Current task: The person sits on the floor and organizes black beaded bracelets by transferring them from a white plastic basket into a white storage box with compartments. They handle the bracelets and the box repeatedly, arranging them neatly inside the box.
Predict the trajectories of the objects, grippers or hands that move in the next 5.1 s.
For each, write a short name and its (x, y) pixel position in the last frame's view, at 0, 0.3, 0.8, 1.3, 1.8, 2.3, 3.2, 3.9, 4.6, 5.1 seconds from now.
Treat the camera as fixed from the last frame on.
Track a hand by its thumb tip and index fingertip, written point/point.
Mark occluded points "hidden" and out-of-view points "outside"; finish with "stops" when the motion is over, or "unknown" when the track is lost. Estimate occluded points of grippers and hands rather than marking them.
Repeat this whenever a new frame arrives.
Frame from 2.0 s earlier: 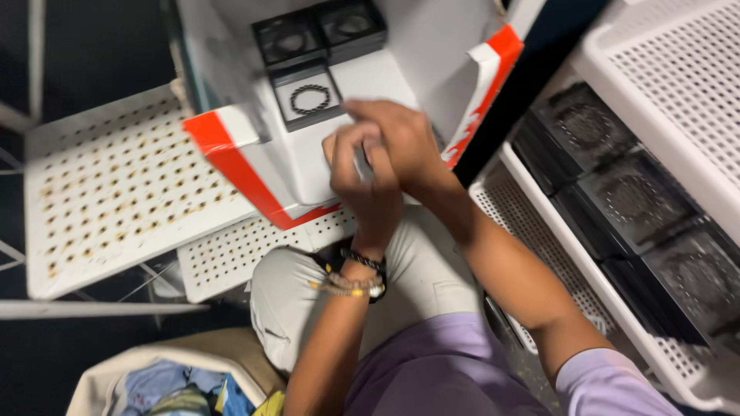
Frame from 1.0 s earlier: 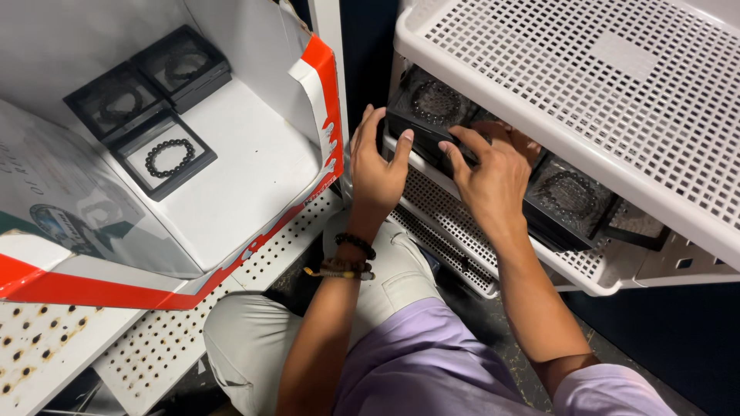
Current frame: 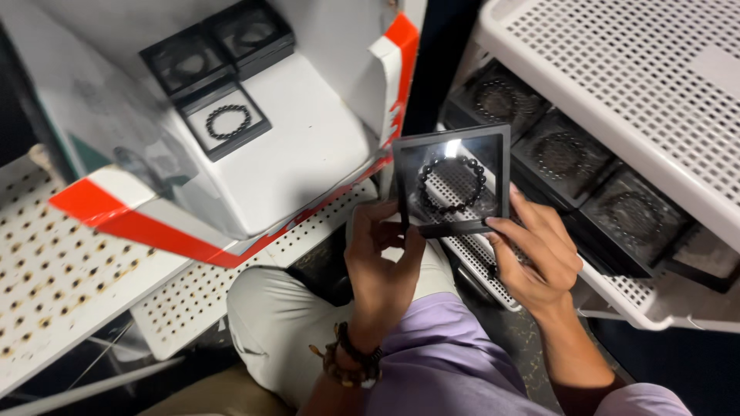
black framed bracelet display case: (452, 183) (373, 177) (270, 77) (292, 97) (286, 90) (285, 77) (282, 86) stops
black framed bracelet display case: (635, 216) (635, 216) (635, 216) (635, 216) (635, 216) (635, 216) (635, 216) (619, 222) (569, 222) (294, 189)
left hand: (410, 237)/(398, 212) (339, 237)/(319, 222) (291, 133)/(232, 112) (318, 156)/(288, 127) (306, 157)/(266, 127) (299, 149)/(268, 129) (532, 208)/(550, 190) (567, 235)/(585, 224) (510, 239)/(506, 205) (339, 246)/(256, 228)
right hand: (492, 230)/(492, 230) (420, 227)/(437, 204) (307, 123)/(292, 102) (322, 133)/(321, 112) (304, 150)/(292, 131) (294, 143)/(282, 117) (600, 232)/(603, 223) (628, 276)/(636, 264) (603, 290)/(608, 285) (360, 222)/(358, 214)

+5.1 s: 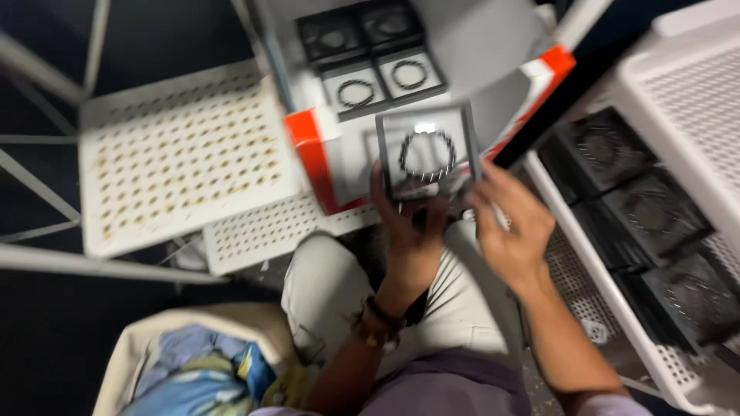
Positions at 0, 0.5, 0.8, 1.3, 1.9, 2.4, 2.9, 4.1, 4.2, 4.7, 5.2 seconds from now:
black framed bracelet display case: (427, 154) (352, 84) (357, 87) (356, 82) (351, 77) stops
black framed bracelet display case: (651, 210) (651, 210) (651, 210) (651, 210) (651, 210) (666, 227) (645, 242) (416, 68) (416, 64) (409, 68) (409, 60)
left hand: (444, 212)/(376, 176) (388, 105)/(355, 109) (395, 111)/(342, 107) (399, 120)/(363, 94) (481, 192)/(487, 187) (626, 252)/(641, 220) (595, 248)/(588, 235) (415, 99)/(397, 77) (412, 100)/(396, 76) (417, 102)/(392, 77) (417, 87)/(405, 77)
right hand: (473, 197)/(475, 190) (386, 99)/(383, 90) (396, 112)/(385, 105) (389, 110)/(384, 96) (540, 200)/(549, 195) (660, 276)/(682, 266) (651, 296)/(671, 295) (433, 94)/(430, 90) (436, 93)/(432, 87) (414, 102)/(416, 89) (404, 100)/(405, 81)

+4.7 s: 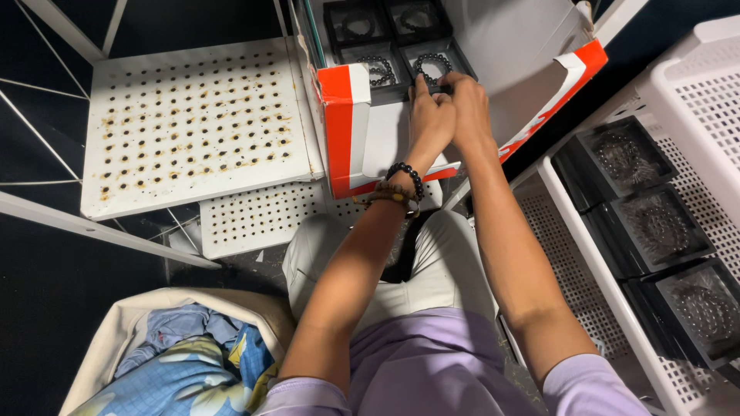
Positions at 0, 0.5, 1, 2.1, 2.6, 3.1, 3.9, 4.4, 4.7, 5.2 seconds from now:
black framed bracelet display case: (621, 155) (621, 155) (621, 155) (626, 167) (603, 195) (480, 175) (357, 25) (351, 23) (347, 18) (348, 12)
left hand: (442, 99)/(417, 74) (444, 83)/(430, 75) (578, 225)/(584, 217) (607, 171)/(601, 148) (577, 225)/(563, 174) (490, 217)/(441, 172) (376, 47)/(322, 29) (386, 35)/(326, 32) (390, 36)/(328, 26) (389, 38)/(380, 34)
right hand: (438, 100)/(440, 88) (428, 97)/(429, 79) (549, 192)/(538, 186) (653, 207)/(667, 202) (640, 250)/(654, 246) (534, 227)/(563, 209) (378, 23)/(375, 14) (368, 31)/(374, 19) (371, 29)/(370, 4) (382, 18)/outside

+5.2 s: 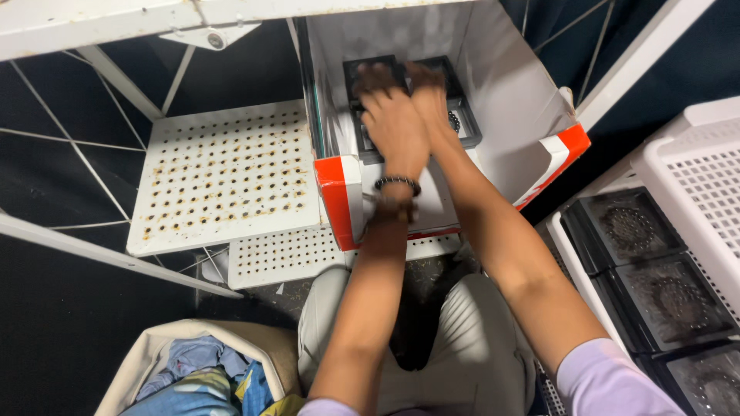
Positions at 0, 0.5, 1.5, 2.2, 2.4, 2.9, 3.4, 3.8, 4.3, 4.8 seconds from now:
black framed bracelet display case: (713, 387) (713, 387) outside (660, 411) (529, 301) (442, 99) (430, 76) (423, 78) (427, 79) (429, 72)
left hand: (397, 108)/(391, 103) (536, 352)/(562, 332) (669, 404)/(669, 365) (601, 379)/(610, 360) (483, 308)/(477, 299) (413, 148)/(406, 144) (419, 92)/(398, 82) (416, 93)/(391, 92) (423, 89)/(394, 75) (430, 89)/(389, 81)
right hand: (392, 92)/(386, 76) (524, 337)/(516, 289) outside outside (543, 400)/(603, 370) (461, 135)/(497, 115) (433, 78)/(479, 76) (424, 81)/(473, 80) (432, 79)/(464, 72) (426, 83)/(461, 70)

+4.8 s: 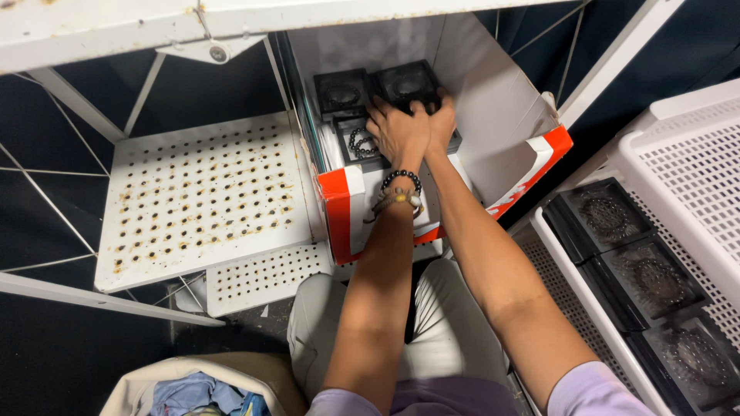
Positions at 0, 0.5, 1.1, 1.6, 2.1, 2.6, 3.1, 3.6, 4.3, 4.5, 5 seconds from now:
black framed bracelet display case: (653, 281) (653, 281) (653, 281) (653, 281) (653, 281) (655, 294) (580, 290) (418, 169) (367, 140) (371, 142) (415, 131)
left hand: (414, 103)/(371, 96) (408, 97)/(373, 93) (457, 142)/(446, 115) (622, 318)/(632, 272) (624, 326)/(617, 273) (630, 288)/(629, 271) (535, 304)/(538, 288) (397, 228)/(366, 198) (372, 174)/(346, 164) (376, 174)/(347, 163) (412, 172)/(382, 148)
right hand: (407, 97)/(439, 83) (391, 106)/(402, 94) (470, 137)/(475, 143) (619, 317)/(645, 285) (654, 331)/(682, 319) (654, 341)/(666, 338) (585, 351)/(594, 353) (439, 227)/(450, 218) (387, 165)/(387, 156) (392, 166)/(392, 157) (424, 156)/(424, 141)

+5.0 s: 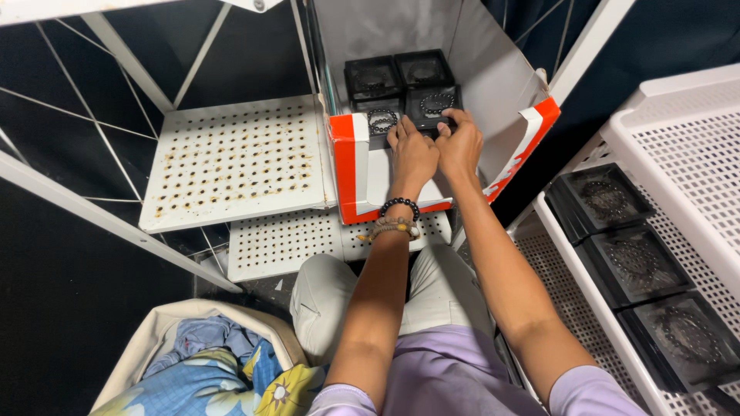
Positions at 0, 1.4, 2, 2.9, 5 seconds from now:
black framed bracelet display case: (604, 196) (604, 196) (601, 205) (504, 223) hidden
left hand: (428, 136)/(402, 114) (587, 254)/(614, 228) (559, 227)/(580, 199) (470, 274)/(476, 262) unknown
right hand: (441, 125)/(442, 111) (615, 282)/(631, 272) (591, 244)/(606, 232) (539, 278)/(541, 267) unknown

